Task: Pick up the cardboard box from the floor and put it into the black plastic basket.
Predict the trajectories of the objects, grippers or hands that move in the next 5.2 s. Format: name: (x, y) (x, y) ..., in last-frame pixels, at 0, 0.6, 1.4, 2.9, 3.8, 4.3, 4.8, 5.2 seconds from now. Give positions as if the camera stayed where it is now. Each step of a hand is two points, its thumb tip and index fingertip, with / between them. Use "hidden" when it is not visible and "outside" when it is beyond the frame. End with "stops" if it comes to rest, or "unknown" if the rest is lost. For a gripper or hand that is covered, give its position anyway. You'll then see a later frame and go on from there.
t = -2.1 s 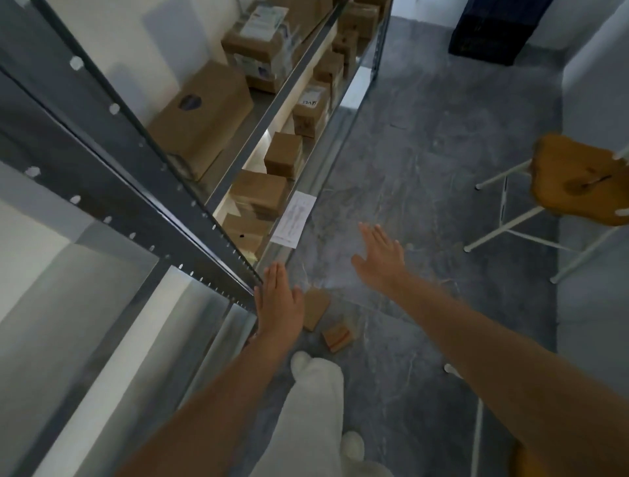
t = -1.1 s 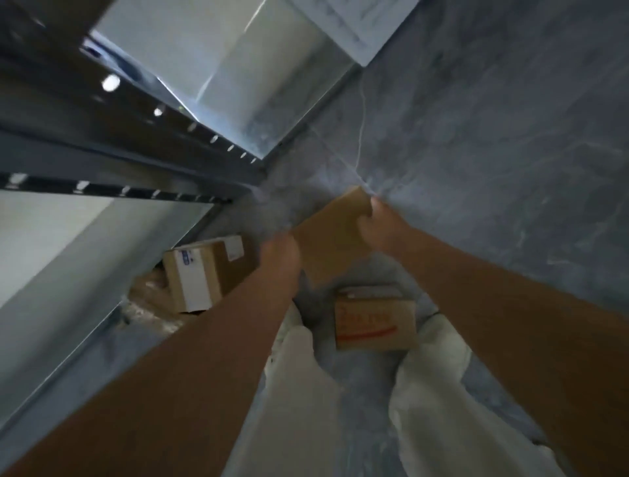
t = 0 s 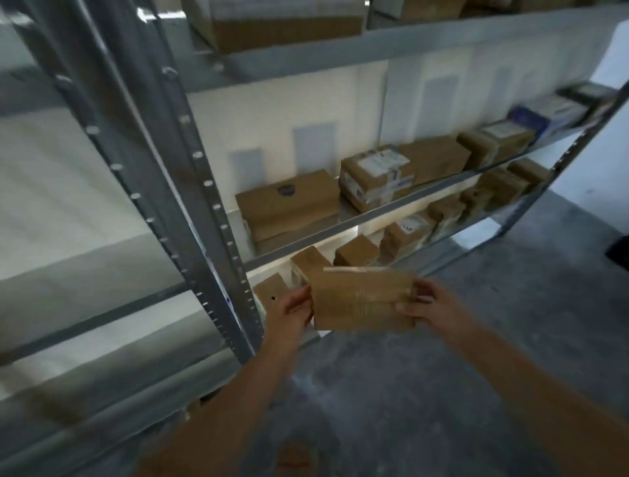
cardboard box with scribbled label marked 7786: (362, 299) outside hidden hidden hidden outside outside hidden
left hand: (310, 307)/(316, 291) outside unknown
right hand: (389, 312)/(401, 285) (56, 356)/(47, 370) unknown

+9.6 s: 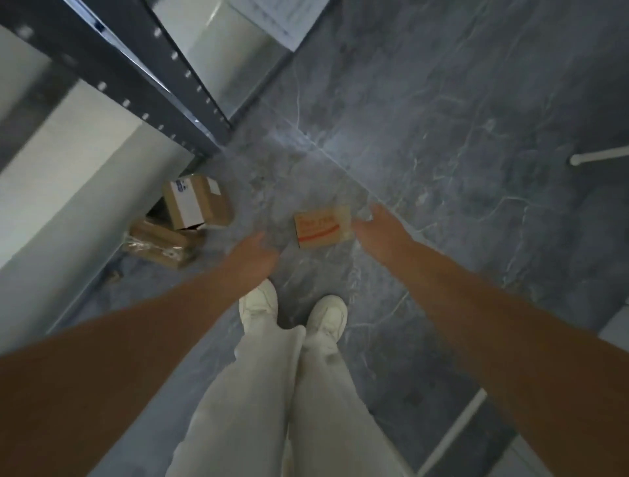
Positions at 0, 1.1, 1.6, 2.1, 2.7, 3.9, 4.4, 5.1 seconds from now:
small cardboard box with red stripe and barcode label: (322, 227) hidden hidden hidden hidden hidden hidden outside

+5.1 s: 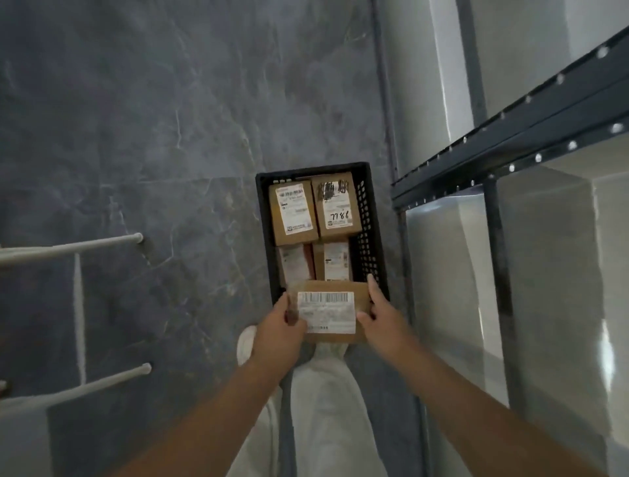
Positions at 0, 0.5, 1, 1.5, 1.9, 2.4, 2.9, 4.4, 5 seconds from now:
small cardboard box with red stripe and barcode label: (329, 311) (311, 305) (311, 302) (306, 315) stops
left hand: (303, 318)/(302, 291) (310, 320)/(297, 291) (313, 312)/(301, 288) (376, 205)/(365, 154) unknown
right hand: (358, 310)/(371, 270) (331, 299)/(333, 274) (332, 295)/(352, 271) (415, 186)/(447, 131) unknown

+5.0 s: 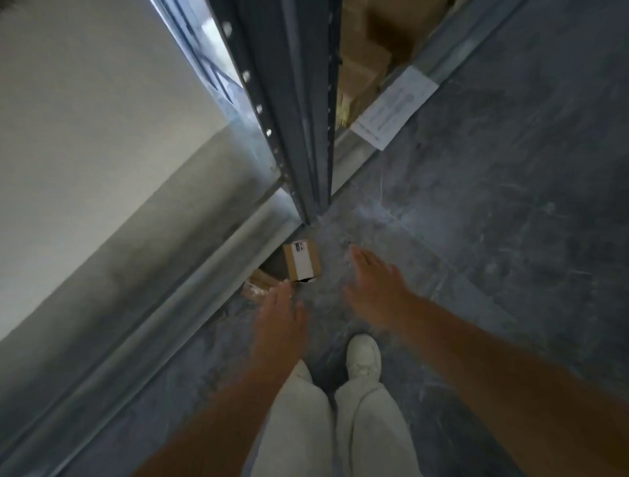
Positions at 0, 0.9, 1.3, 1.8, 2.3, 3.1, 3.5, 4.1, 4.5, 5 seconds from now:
cardboard box with white and purple tape: (302, 260) (357, 270) outside hidden hidden hidden hidden hidden hidden outside
left hand: (303, 301)/(291, 291) (333, 282)/(326, 271) unknown
right hand: (345, 281)/(355, 241) (397, 230)/(381, 248) unknown

